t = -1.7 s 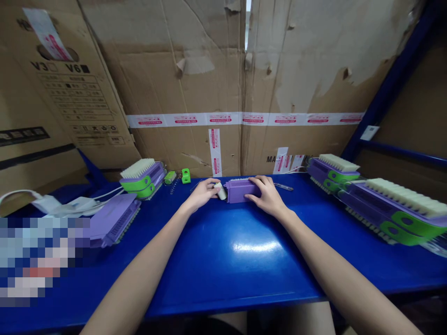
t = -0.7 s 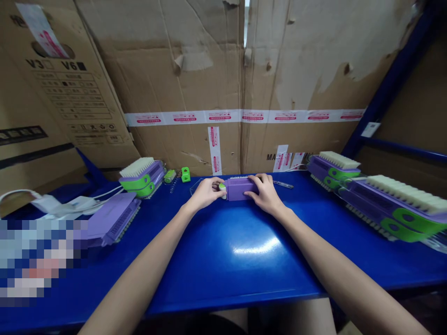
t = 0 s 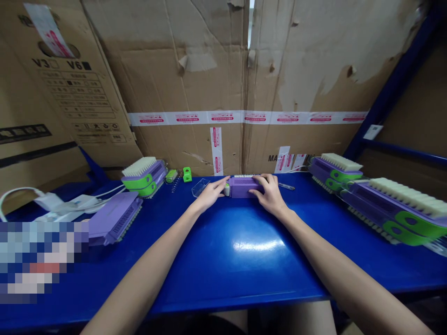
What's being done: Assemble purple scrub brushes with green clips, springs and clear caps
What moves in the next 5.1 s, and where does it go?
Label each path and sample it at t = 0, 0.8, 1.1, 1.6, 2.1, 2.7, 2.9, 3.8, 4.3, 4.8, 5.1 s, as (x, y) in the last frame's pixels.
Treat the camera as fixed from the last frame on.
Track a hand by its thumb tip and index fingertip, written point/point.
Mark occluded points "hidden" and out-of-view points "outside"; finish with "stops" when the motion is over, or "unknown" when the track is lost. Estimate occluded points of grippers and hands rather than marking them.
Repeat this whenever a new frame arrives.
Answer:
white roller with green holder: (226, 188) (223, 182) (224, 181) (223, 181) (222, 183) (221, 184) (223, 179) (224, 183) (224, 186) (221, 189) (220, 188)
clear plastic cap: (198, 188) (198, 188) (198, 188) (203, 187) (204, 186) (211, 181) (214, 182) (219, 183) (220, 185) (219, 189) (218, 188)
left hand: (228, 183)/(232, 177) (223, 175)/(226, 179) (224, 175)/(227, 177) (196, 162)/(200, 180) (206, 179)/(199, 179) (218, 184)/(210, 177) (217, 177)/(214, 172) (220, 181)/(220, 176) (226, 187)/(223, 176) (233, 199)/(224, 180) (232, 198)/(224, 182)

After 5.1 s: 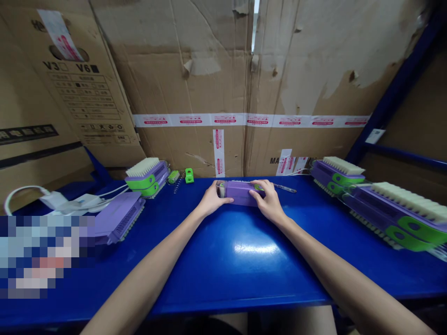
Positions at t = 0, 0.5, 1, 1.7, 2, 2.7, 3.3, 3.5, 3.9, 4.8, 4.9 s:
purple scrub brush with green end: (242, 193) (243, 193) (242, 195) (242, 195) (243, 197) (243, 199) (245, 196) (243, 190) (240, 190) (237, 194) (230, 202)
left hand: (234, 200)/(226, 184) (237, 200)/(226, 184) (235, 202)/(228, 186) (237, 200)/(227, 185) (237, 201)/(229, 188) (234, 181)/(227, 190) (239, 199)/(233, 186) (233, 197)/(230, 184) (231, 199)/(222, 180) (230, 191)/(225, 178) (227, 186)/(223, 176)
right hand: (252, 190)/(250, 184) (251, 190)/(248, 186) (252, 190)/(248, 187) (253, 190)/(249, 187) (252, 190)/(249, 187) (251, 186)/(251, 186) (260, 181)/(257, 180) (256, 183)/(255, 179) (247, 197)/(253, 178) (255, 187)/(256, 179) (265, 179)/(259, 180)

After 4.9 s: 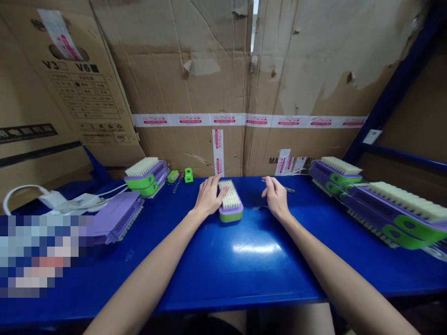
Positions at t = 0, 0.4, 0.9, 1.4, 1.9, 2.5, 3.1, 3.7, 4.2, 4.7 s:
purple scrub brush with green end: (230, 201) (229, 206) (196, 211) (182, 214) (182, 214) (183, 208) (195, 212) stops
clear plastic cap: hidden hidden (209, 190) (194, 192) (194, 192) (198, 190) (207, 193) (208, 188) stops
purple scrub brush body: (117, 217) (117, 217) (117, 217) (122, 213) (126, 212) (120, 215) (120, 215) (125, 213) (148, 190) (245, 198)
left hand: (226, 185)/(223, 175) (241, 199)/(235, 184) (203, 202)/(206, 191) (135, 205)/(118, 197) (142, 205)/(122, 199) (185, 225)/(166, 197) (177, 233)/(210, 227) (133, 220)/(127, 202) (156, 196)/(150, 186) (251, 212)/(247, 199)
right hand: (265, 179)/(259, 180) (253, 188)/(251, 183) (251, 190)/(249, 184) (251, 191)/(249, 185) (251, 191)/(249, 184) (251, 191)/(249, 184) (251, 191)/(249, 184) (251, 192)/(249, 185) (251, 192)/(249, 185) (259, 183)/(255, 181)

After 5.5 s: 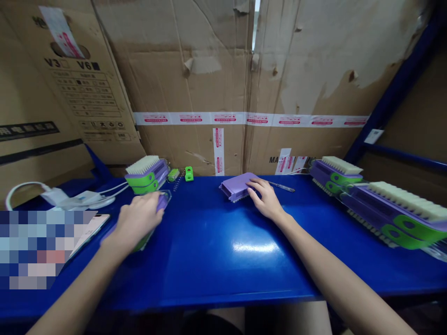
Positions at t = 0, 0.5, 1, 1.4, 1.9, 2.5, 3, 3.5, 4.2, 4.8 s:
purple scrub brush with green end: (145, 223) (112, 226) (105, 219) stops
clear plastic cap: (165, 195) (139, 195) hidden hidden hidden hidden hidden hidden hidden hidden
flat green plate with holes: (173, 173) (173, 173) (173, 173) hidden hidden hidden (182, 163) (212, 186) (197, 183) hidden
clear plastic cap: hidden hidden hidden hidden hidden hidden (183, 170) (213, 190) (204, 181) (204, 191)
left hand: (160, 206)/(160, 197) (132, 207)/(133, 197) (177, 188)/(172, 178) (178, 179)/(179, 174) (175, 179)/(178, 173) (174, 178)/(175, 174) (178, 172)/(181, 167) (213, 191)/(212, 186) (203, 171)/(206, 173) (209, 183)/(205, 181)

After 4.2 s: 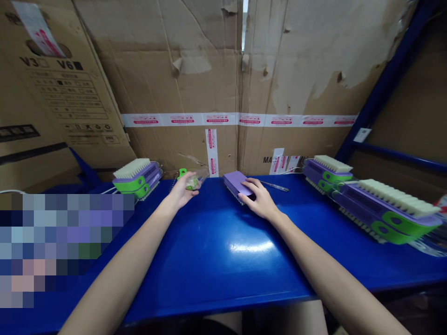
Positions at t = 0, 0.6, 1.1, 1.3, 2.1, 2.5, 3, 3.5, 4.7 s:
flat green plate with holes: (190, 186) hidden hidden hidden hidden (217, 186) (188, 181) hidden hidden
small white roller: (193, 182) (198, 185) (200, 181) (213, 187) (223, 195) (218, 196) stops
clear plastic cap: (196, 183) (197, 194) stops
green end clip: (182, 173) (182, 173) (182, 173) (182, 173) (182, 173) (182, 173) (182, 173) (182, 173) (193, 162)
left hand: (197, 173)/(200, 175) (203, 185)/(199, 183) (204, 180)/(199, 171) (217, 190)/(213, 180) (222, 194)/(223, 191) (218, 187)/(216, 182) (192, 180)/(188, 178) (187, 189)/(183, 192) (192, 173)/(192, 175)
right hand: (240, 195)/(240, 183) (241, 194)/(241, 183) (246, 190)/(245, 181) (251, 187)/(250, 178) (252, 189)/(252, 179) (252, 189)/(252, 178) (251, 190)/(253, 178) (252, 189)/(253, 178) (249, 187)/(250, 177)

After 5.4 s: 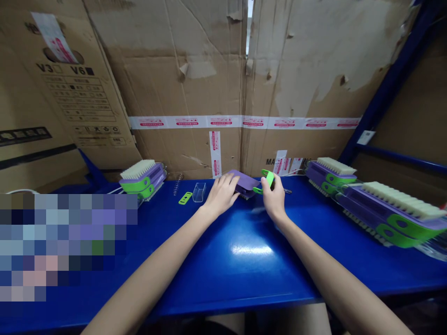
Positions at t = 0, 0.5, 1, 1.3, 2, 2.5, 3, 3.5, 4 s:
green end clip: (267, 181) (259, 191) (259, 191) (259, 194) (256, 196) (256, 188) (254, 185) (252, 182) (256, 196)
left hand: (238, 193)/(239, 179) (235, 194)/(237, 182) (237, 196)/(235, 185) (238, 196)/(236, 187) (239, 197)/(237, 188) (235, 197)/(231, 176) (230, 197)/(231, 178) (231, 198)/(233, 178) (236, 197)/(230, 176)
right hand: (263, 179)/(265, 174) (258, 185)/(256, 185) (258, 184)/(257, 185) (259, 184)/(256, 187) (258, 183)/(256, 187) (248, 190)/(252, 178) (245, 193)/(255, 174) (245, 194)/(250, 175) (252, 185)/(257, 178)

